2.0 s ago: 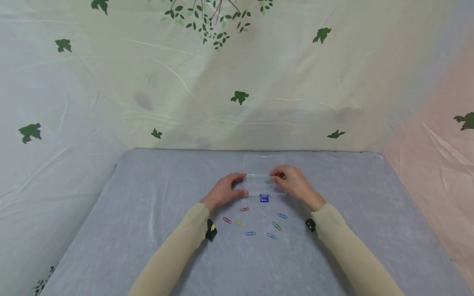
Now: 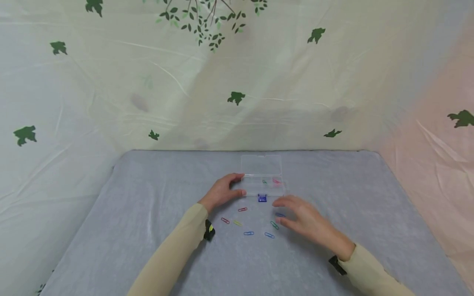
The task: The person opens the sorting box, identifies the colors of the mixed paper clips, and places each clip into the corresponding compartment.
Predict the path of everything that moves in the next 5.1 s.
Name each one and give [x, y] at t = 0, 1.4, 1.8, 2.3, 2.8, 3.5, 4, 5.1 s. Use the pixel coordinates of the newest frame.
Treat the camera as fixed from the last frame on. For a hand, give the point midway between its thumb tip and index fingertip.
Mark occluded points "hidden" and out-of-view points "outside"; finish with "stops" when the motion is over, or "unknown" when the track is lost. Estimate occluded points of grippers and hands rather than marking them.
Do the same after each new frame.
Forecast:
green paper clip: [275, 224] [275, 224] [275, 224] [275, 224] [275, 225] [278, 218] [279, 203] [274, 178]
right hand: [275, 213] [274, 226] [274, 227] [276, 226] [277, 226] [280, 218] [281, 204] [276, 179]

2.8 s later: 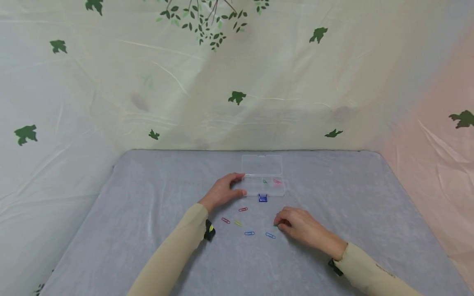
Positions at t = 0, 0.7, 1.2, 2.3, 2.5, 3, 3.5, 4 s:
green paper clip: [276, 225] [279, 219] [280, 204] [275, 178] [273, 176] [271, 174] [268, 176] [267, 178]
right hand: [278, 226] [281, 218] [282, 205] [277, 180] [275, 177] [273, 173] [269, 174] [268, 175]

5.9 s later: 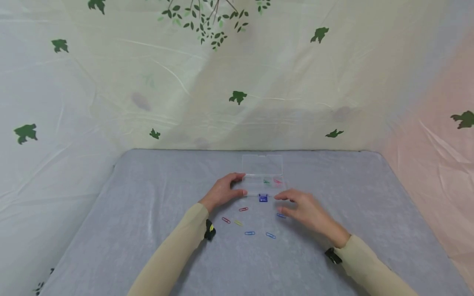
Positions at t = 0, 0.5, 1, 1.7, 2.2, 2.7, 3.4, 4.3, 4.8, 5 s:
blue paper clip: [281, 215] [281, 215] [281, 215] [280, 215] [280, 217] [280, 216] [281, 204] [279, 184] stops
right hand: [277, 205] [278, 213] [281, 216] [283, 217] [283, 218] [283, 216] [283, 206] [283, 187] [280, 183] [278, 183]

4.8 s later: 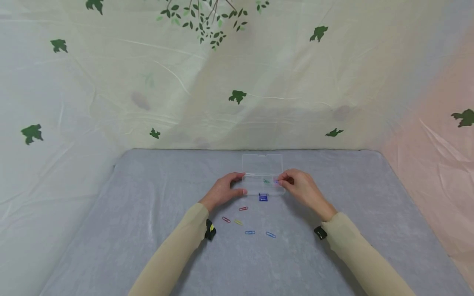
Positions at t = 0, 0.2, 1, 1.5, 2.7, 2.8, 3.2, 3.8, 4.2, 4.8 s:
red paper clip: [244, 209] [244, 209] [244, 209] [244, 209] [244, 210] [245, 211] [245, 213] [248, 214] [254, 195] [258, 180]
right hand: [280, 182] [278, 183] [276, 186] [266, 193] [244, 213] [244, 214] [246, 215] [250, 213] [257, 196] [260, 180]

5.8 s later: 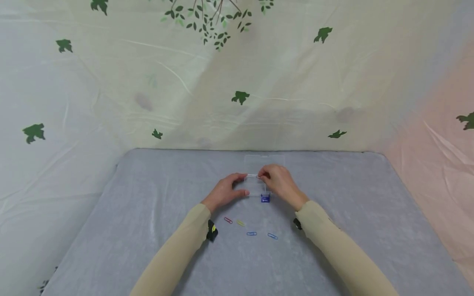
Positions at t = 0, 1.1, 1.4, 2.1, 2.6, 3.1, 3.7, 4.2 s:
left hand: [248, 183] [248, 183] [248, 183] [248, 181] [243, 185] [235, 210] [230, 220] [228, 221]
right hand: [261, 178] [285, 180] [283, 183] stops

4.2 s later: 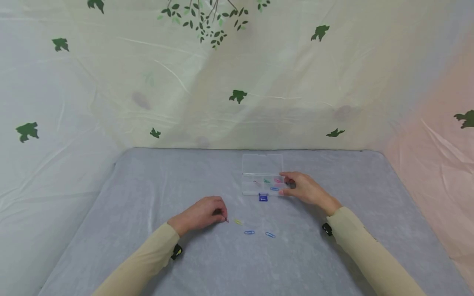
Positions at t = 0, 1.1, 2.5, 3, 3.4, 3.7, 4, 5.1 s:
red paper clip: [225, 220] [250, 190] [261, 179] stops
left hand: [226, 219] [250, 191] [260, 179] [259, 178] [256, 180] [254, 188] [251, 202] [241, 224]

